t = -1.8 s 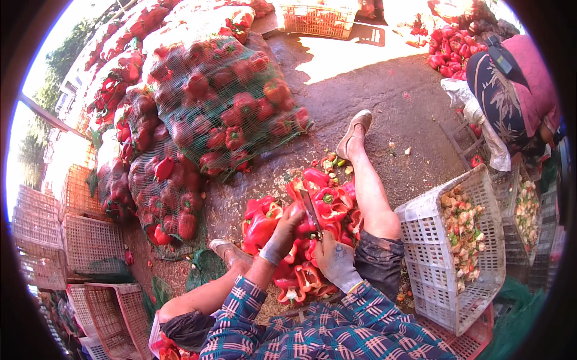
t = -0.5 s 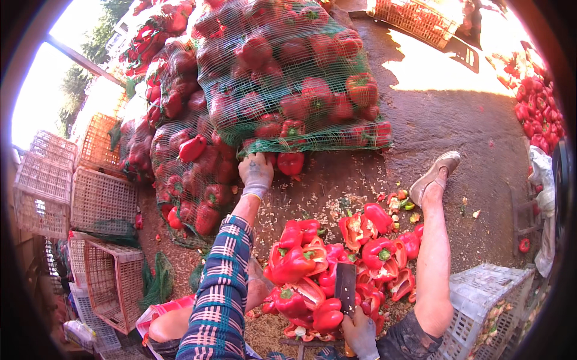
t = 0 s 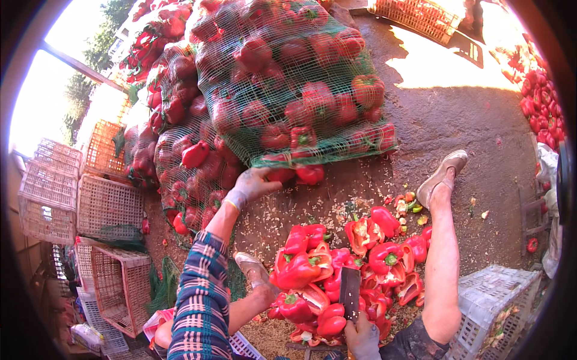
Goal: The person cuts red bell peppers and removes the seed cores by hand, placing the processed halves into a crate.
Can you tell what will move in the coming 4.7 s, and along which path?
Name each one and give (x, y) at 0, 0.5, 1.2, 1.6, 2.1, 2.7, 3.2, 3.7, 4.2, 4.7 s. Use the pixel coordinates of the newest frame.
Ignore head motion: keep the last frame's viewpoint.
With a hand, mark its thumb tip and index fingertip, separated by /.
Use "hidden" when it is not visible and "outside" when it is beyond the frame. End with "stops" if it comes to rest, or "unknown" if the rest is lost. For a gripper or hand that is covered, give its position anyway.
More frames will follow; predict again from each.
cleaver with orange handle: (350, 295) (350, 293) (347, 293) (368, 307) (367, 295) (358, 303) (357, 302) (352, 302) stops
green mesh sack of peppers: (290, 88) (294, 91) (294, 91) (294, 91) (294, 91) (294, 91) (310, 89) (297, 89) (307, 80) (298, 88)
red bell pepper: (309, 172) (309, 172) (347, 206) (328, 294) (344, 325) (315, 280) stops
left hand: (279, 185)/(274, 169) (316, 204)/(303, 188) (341, 195)/(340, 185) (319, 266)/(319, 241) (346, 317)/(349, 276) (323, 201)/(314, 185) (333, 131)/(327, 102) (304, 171)/(296, 174) (327, 123)/(320, 115) (328, 178)/(317, 156)
right hand: (347, 323)/(352, 316) (347, 322)/(352, 319) (347, 323)/(351, 320) (353, 335)/(365, 323) (364, 317)/(364, 314) (361, 334)/(367, 320) (357, 332)/(363, 319) (354, 330)/(360, 317) (351, 332)/(357, 317) (346, 333)/(356, 316)

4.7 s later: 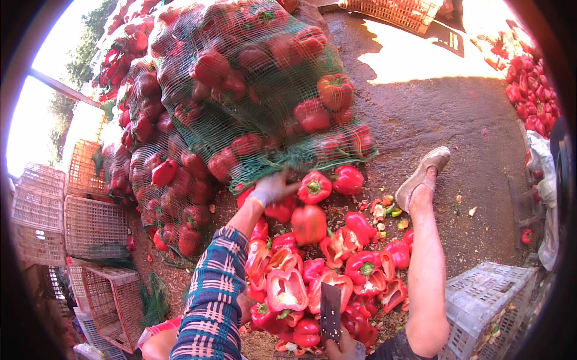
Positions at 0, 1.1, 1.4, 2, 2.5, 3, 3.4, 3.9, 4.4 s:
cleaver with orange handle: (330, 312) (327, 318) (307, 329) (335, 301) (343, 296) (323, 288) (326, 304) (339, 297) (338, 293)
red bell pepper: (281, 209) (264, 227) (286, 270) (314, 288) (314, 288) hidden hidden hidden hidden
orange-red bell pepper: (308, 224) (308, 224) (308, 224) (308, 224) (304, 211) (310, 297) (293, 304) (301, 294) (301, 294)
left hand: (299, 186)/(288, 163) (255, 235)/(263, 222) (278, 297)/(279, 273) (295, 296)/(296, 260) (310, 212)/(291, 197) (315, 312)/(298, 273) (291, 313)/(280, 265) (250, 195)/(237, 187) (252, 197)/(238, 191)
right hand: (327, 345)/(337, 327) (334, 343)/(337, 330) (313, 352)/(318, 342) (335, 327)/(341, 320) (340, 325)/(345, 315) (323, 321)/(331, 315) (329, 327)/(329, 321) (336, 325)/(336, 320) (334, 321)/(334, 314)

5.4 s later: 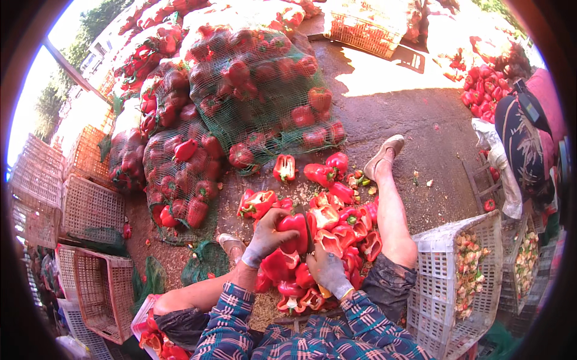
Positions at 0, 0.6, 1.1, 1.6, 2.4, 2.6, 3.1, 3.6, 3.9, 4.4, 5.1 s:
cleaver with orange handle: (308, 236) (330, 246) (335, 238) (318, 243) (362, 229) (359, 227) (325, 235) (324, 261) (322, 264) (320, 268) (316, 263)
red bell pepper: (292, 233) (290, 247) (290, 247) hidden hidden hidden hidden hidden hidden hidden hidden
red bell pepper: (319, 174) (322, 175) (316, 176) (311, 216) hidden hidden hidden hidden hidden hidden hidden
red bell pepper: (337, 164) (337, 164) (337, 164) (337, 164) (340, 165) (328, 171) (310, 232) (310, 270) (306, 276) stops
red bell pepper: (241, 156) (241, 156) (241, 156) (241, 156) (241, 156) (241, 156) (241, 156) (241, 156) (241, 156) (246, 168) (254, 184)
left hand: (297, 234)/(289, 216) (308, 190)/(318, 175) (313, 176)/(310, 174) (309, 221)/(308, 208) (346, 170)/(338, 156) (328, 159)/(326, 160) (318, 231)/(306, 219) (305, 264)/(318, 241) (275, 181)/(275, 172) (253, 136)/(243, 137) (260, 183)/(250, 172)
right hand: (311, 257)/(316, 250) (331, 268)/(330, 265) (334, 264)/(333, 261) (322, 259)/(328, 255) (357, 255)/(356, 254) (354, 255)/(355, 248) (328, 267)/(334, 259) (336, 282)/(336, 279) (333, 288)/(333, 286) (332, 293)/(330, 285) (328, 288)/(331, 286)

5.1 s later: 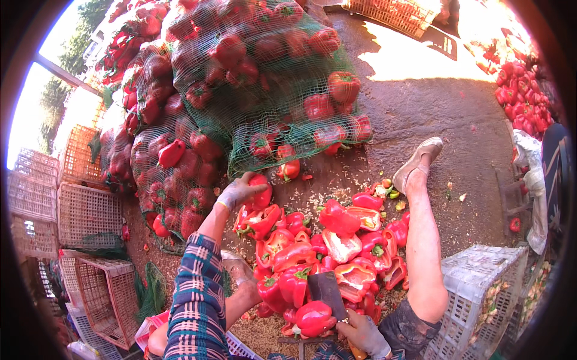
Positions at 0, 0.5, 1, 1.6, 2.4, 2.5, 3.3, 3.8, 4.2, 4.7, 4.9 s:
cleaver with orange handle: (327, 295) (330, 300) (295, 273) (456, 333) hidden hidden hidden hidden hidden hidden hidden
red bell pepper: (258, 192) (252, 209) (281, 293) (267, 307) (298, 292) (298, 293) (312, 340) (296, 344) (319, 345) (280, 328) (248, 328)
left hand: (266, 190)/(254, 173) (241, 202)/(243, 190) (274, 283)/(271, 265) (237, 303)/(266, 283) (304, 300)/(296, 274) (304, 300)/(298, 276) (281, 334)/(315, 315) (285, 320)/(295, 309) (324, 359)/(309, 342) (276, 333)/(271, 316) (234, 336)/(230, 316)
right hand: (338, 327)/(341, 321) (338, 330)/(344, 317) (308, 307)/(314, 296) (444, 359)/(458, 355) outside outside outside (313, 344)/(307, 343) (320, 338)/(338, 303) (306, 346)/(326, 313) (342, 334)/(366, 305)

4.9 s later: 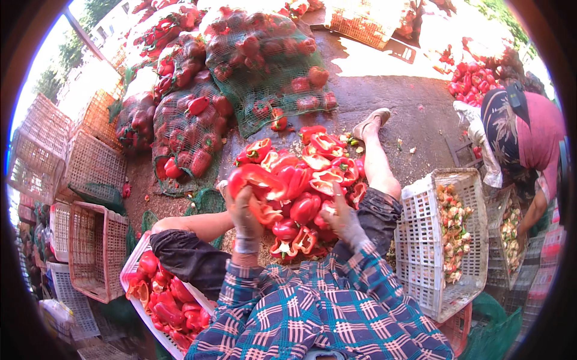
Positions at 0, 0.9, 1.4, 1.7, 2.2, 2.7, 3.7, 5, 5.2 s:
red bell pepper: (253, 183) (170, 309) (173, 315) (173, 315) (173, 315) (173, 315) hidden hidden hidden
red bell pepper half: hidden hidden (251, 232) (243, 209) (256, 224) (248, 216) (146, 260) hidden hidden
red bell pepper: hidden hidden hidden hidden hidden hidden hidden (222, 176) (257, 181)
left hand: (242, 190)/(239, 180) (179, 313)/(157, 315) (159, 300)/(145, 297) (231, 232)/(216, 214) (270, 226)/(260, 208) (252, 213)/(254, 207) (165, 263)/(150, 251) (215, 197)/(195, 164) (229, 206)/(235, 160)
right hand: (323, 211)/(337, 181) (257, 236)/(252, 232) (263, 231)/(260, 229) (254, 228)/(251, 215) (270, 223)/(253, 213) (252, 203)/(254, 196) (456, 191)/(461, 188) (230, 195)/(242, 138) (254, 213)/(279, 144)

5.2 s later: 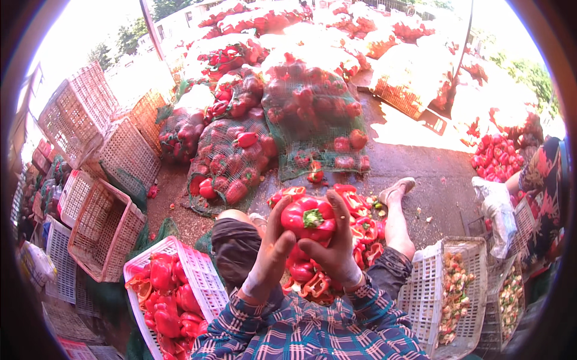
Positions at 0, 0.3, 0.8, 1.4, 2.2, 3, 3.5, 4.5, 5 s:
red bell pepper: (308, 220) (301, 233) (311, 246) (307, 254) (308, 257) (280, 248) hidden hidden hidden
pepper seed core with stem: hidden hidden hidden hidden hidden (365, 239) (435, 259) hidden hidden
left hand: (287, 233)/(289, 199) (283, 221)/(297, 210) (296, 244)/(308, 225) (308, 250)/(314, 238) (306, 259)/(311, 246) (274, 247)/(279, 245) (153, 273)/(138, 263) (306, 243)/(292, 224) (317, 245)/(314, 220)
right hand: (298, 245)/(332, 195) (293, 257)/(320, 208) (336, 217)/(331, 219) (326, 234)/(321, 232) (315, 253)/(320, 245) (369, 239)/(367, 232) (444, 263)/(435, 251) (318, 231)/(322, 223) (321, 242)/(329, 234)

